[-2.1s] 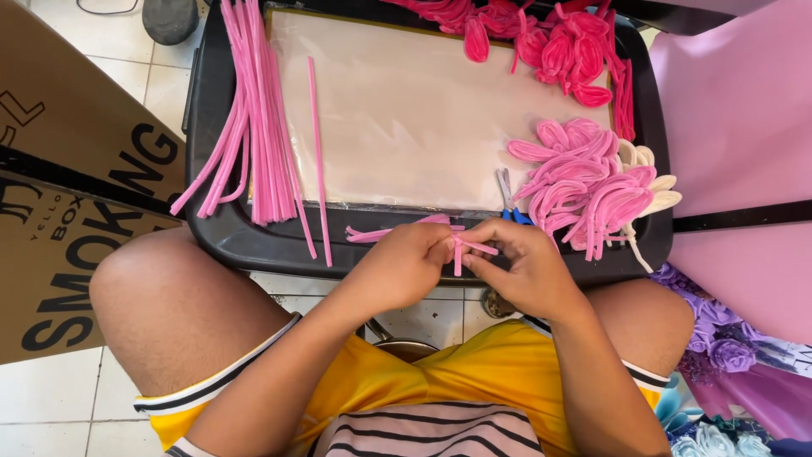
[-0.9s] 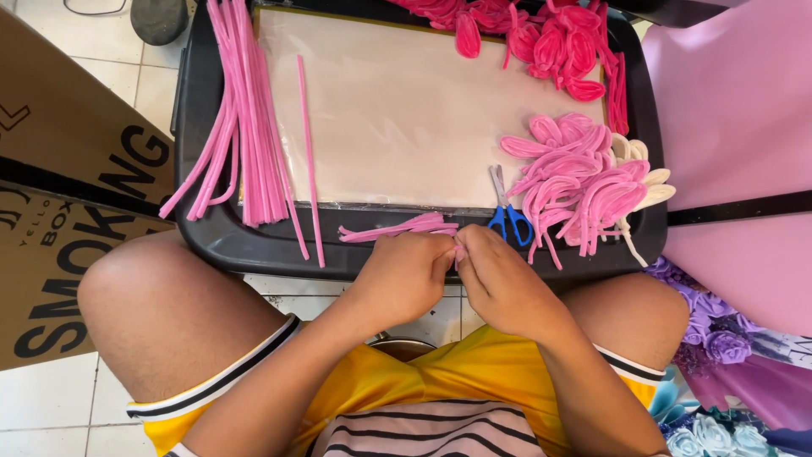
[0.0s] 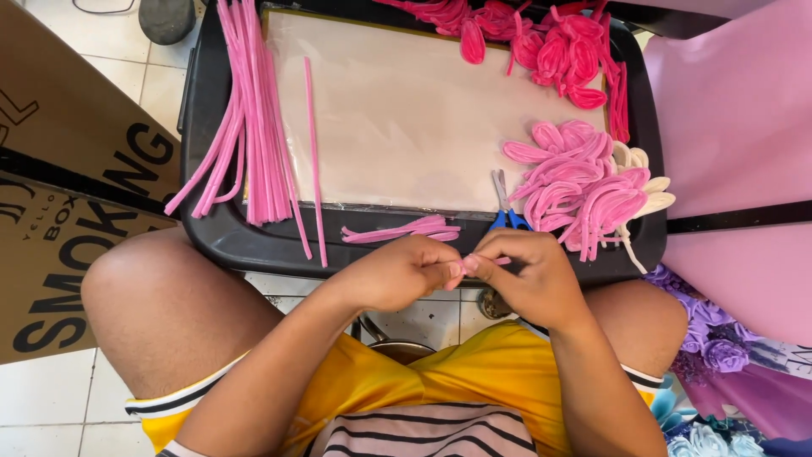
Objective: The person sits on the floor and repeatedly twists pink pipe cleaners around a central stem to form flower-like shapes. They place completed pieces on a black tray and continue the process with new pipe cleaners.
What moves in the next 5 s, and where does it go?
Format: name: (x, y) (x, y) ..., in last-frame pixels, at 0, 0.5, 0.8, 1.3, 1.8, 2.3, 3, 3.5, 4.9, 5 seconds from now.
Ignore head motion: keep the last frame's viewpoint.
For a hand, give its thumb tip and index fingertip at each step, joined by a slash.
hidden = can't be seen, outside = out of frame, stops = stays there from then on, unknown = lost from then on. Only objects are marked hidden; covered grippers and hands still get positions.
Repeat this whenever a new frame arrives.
pink pipe cleaner petal: (466, 265) (455, 242) (452, 247) (449, 248) (435, 285) (449, 250) (459, 255) (459, 248) (474, 229) (476, 233)
left hand: (453, 267)/(452, 290) (443, 248)/(445, 271) (429, 258)/(440, 255) (433, 246)/(438, 268) (422, 281)/(418, 300) (440, 248)/(447, 250) (466, 249)/(469, 232) (456, 238)/(463, 226) (453, 243)/(466, 258) (454, 250)/(467, 265)
right hand: (466, 261)/(471, 276) (460, 247)/(452, 238) (457, 253)/(454, 267) (453, 253)/(448, 248) (437, 292)/(438, 302) (450, 265)/(457, 292) (457, 262)/(465, 283) (458, 254)/(474, 274) (463, 228)/(461, 220) (480, 215)/(467, 213)

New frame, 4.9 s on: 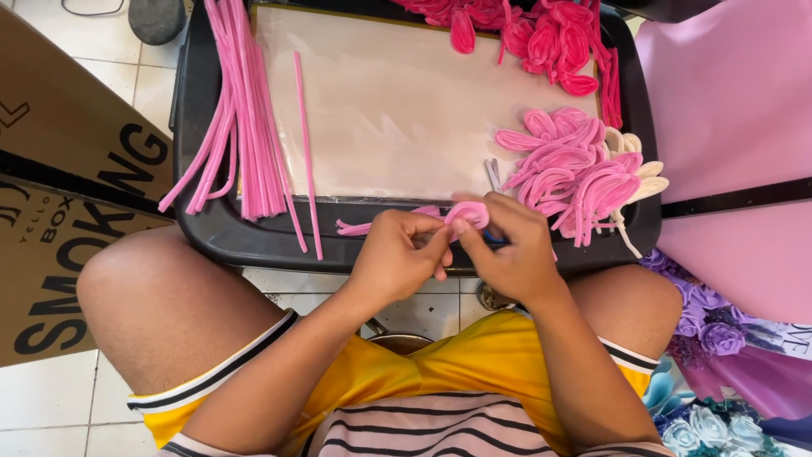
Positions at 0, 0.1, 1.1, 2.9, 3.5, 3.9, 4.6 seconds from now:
pink pipe cleaner petal: (467, 217) (469, 221) (611, 169) hidden hidden hidden hidden
long pink pipe cleaner: (307, 156) (307, 156) (318, 152) (318, 164) (317, 163) (370, 160) (389, 246)
left hand: (446, 232)/(460, 246) (448, 239)/(461, 254) (304, 190)/(303, 171) (309, 182)/(299, 178) (311, 169)/(297, 176) (375, 174)/(374, 184) (370, 146)/(392, 154)
right hand: (455, 216)/(453, 208) (471, 202)/(459, 201) (623, 159)/(679, 131) unknown

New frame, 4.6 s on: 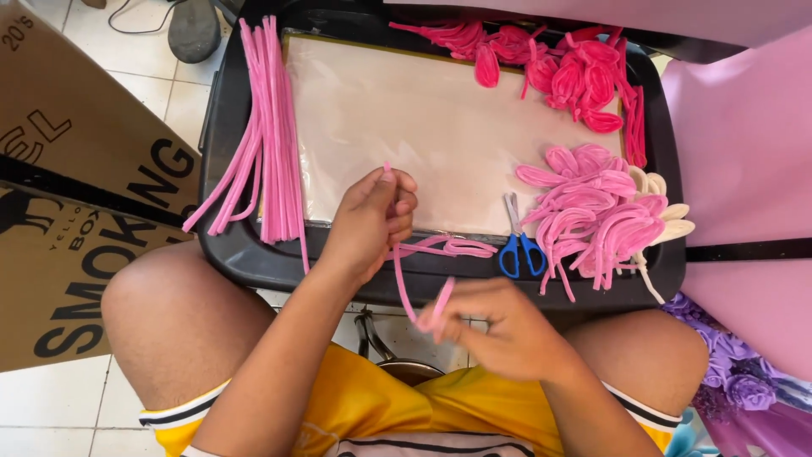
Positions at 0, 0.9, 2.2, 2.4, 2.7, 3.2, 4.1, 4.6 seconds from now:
long pink pipe cleaner: (403, 286) (445, 261) (503, 247) (544, 247) (534, 247) (434, 157) (410, 184) (415, 188)
short pink pipe cleaner piece: (469, 249) (469, 249) (469, 249) (469, 249) (469, 249) (463, 253) (498, 250) (477, 251)
left hand: (390, 177)/(411, 186) (448, 214)/(467, 245) (481, 268)/(478, 300) (492, 285)/(475, 311) (491, 287)/(480, 317) (404, 199)/(424, 189) (439, 228)/(435, 224) (445, 230)/(444, 237)
right hand: (427, 320)/(432, 341) (454, 253)/(443, 268) (528, 216)/(527, 218) (597, 200)/(597, 207) (581, 200)/(580, 205) (471, 260)/(467, 246) (496, 245)/(513, 211) (479, 246)/(494, 224)

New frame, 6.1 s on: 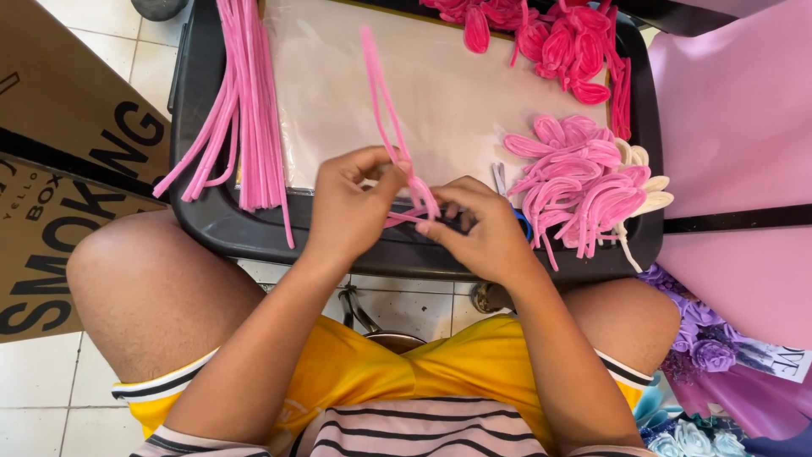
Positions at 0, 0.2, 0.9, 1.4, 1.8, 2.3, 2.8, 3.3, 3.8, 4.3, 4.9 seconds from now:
long pink pipe cleaner: (388, 127) (367, 108) (409, 127) (400, 112) (404, 128) (453, 168) (447, 172) (451, 186) (473, 193) (473, 191) (447, 153)
short pink pipe cleaner piece: (422, 197) (403, 182) (425, 201) (407, 186) (438, 206) hidden hidden hidden hidden hidden hidden
short pink pipe cleaner piece: (403, 217) (405, 216) (460, 222) (513, 180) (486, 206) (444, 212) (450, 210) (450, 212) (461, 237) (455, 227) (447, 216)
short pink pipe cleaner piece: hidden hidden hidden hidden hidden hidden hidden hidden hidden (554, 176) (460, 206)
left hand: (407, 167)/(416, 159) (385, 152)/(395, 149) (425, 181)/(434, 177) (411, 175)/(418, 173) (429, 178)/(437, 175) (445, 198)/(449, 183) (447, 199)/(452, 184) (446, 204)/(451, 194) (461, 225)/(468, 222) (456, 218)/(464, 218) (446, 194)/(448, 184)
right hand: (424, 220)/(425, 200) (410, 227)/(410, 213) (457, 232)/(457, 229) (498, 189)/(497, 188) (468, 209)/(474, 211) (447, 206)/(445, 205) (446, 206)/(440, 209) (454, 212)/(450, 203) (464, 209)/(465, 210) (578, 160)/(580, 157) (460, 213)/(471, 201)

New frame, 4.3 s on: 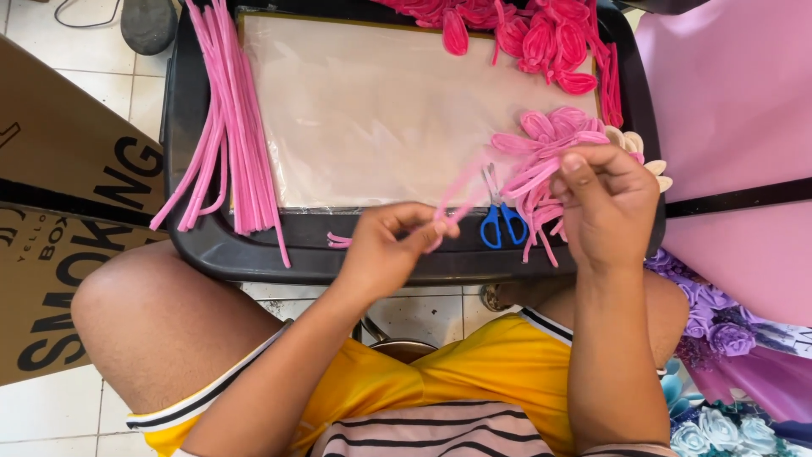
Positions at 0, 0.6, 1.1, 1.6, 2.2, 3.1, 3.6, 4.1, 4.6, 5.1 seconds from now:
long pink pipe cleaner: (459, 197) (429, 162) (404, 147) (406, 154) (415, 159) (416, 160) (407, 156) (392, 152) (396, 159) (358, 233)
short pink pipe cleaner piece: (436, 238) (432, 226) (420, 226) hidden hidden hidden hidden hidden hidden hidden
short pink pipe cleaner piece: (539, 174) (448, 213) (472, 199) (437, 203) hidden hidden hidden hidden hidden hidden
left hand: (445, 225)/(453, 224) (432, 202)/(433, 192) (413, 189)/(413, 183) (424, 189)/(426, 183) (416, 186)/(418, 178) (420, 189)/(427, 184) (417, 187)/(431, 193) (408, 185)/(419, 182) (410, 191)/(427, 192) (282, 144)/(295, 162)
right hand: (561, 156)/(564, 152) (448, 219)/(458, 207) (477, 200)/(485, 190) (443, 201)/(448, 206) (443, 203)/(434, 200) (424, 221)/(423, 215) (416, 232)/(425, 244) (405, 227)/(405, 219) (421, 215)/(418, 249) (387, 250)/(404, 292)

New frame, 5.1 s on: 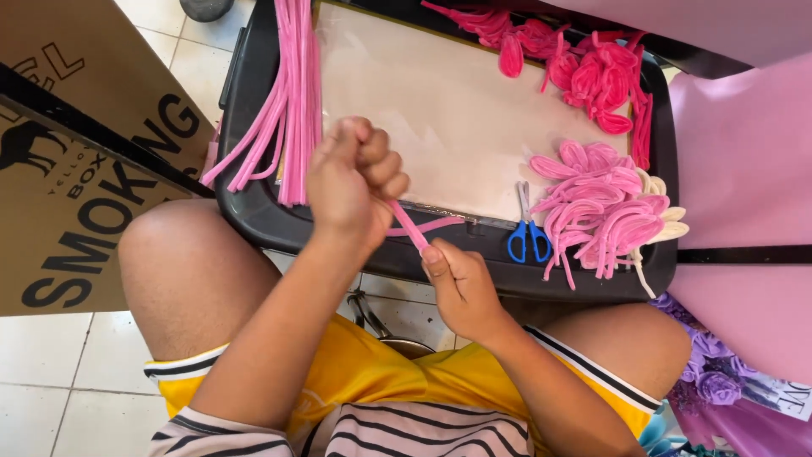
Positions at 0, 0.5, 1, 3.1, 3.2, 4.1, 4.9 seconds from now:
long pink pipe cleaner: (406, 222) (489, 197) (468, 185) (457, 185) (457, 190) (465, 221) (484, 216)
left hand: (350, 126)/(362, 145) (426, 169)/(431, 164) (492, 224)/(495, 219) (482, 219)/(489, 212) (477, 217)/(482, 212) (461, 231)/(470, 232) (463, 251)/(476, 237)
right hand: (430, 243)/(437, 287) (516, 219)/(490, 247) (492, 235)/(490, 238) (488, 224)/(484, 226) (479, 225)/(480, 242) (472, 232)/(472, 228) (473, 243)/(473, 250)

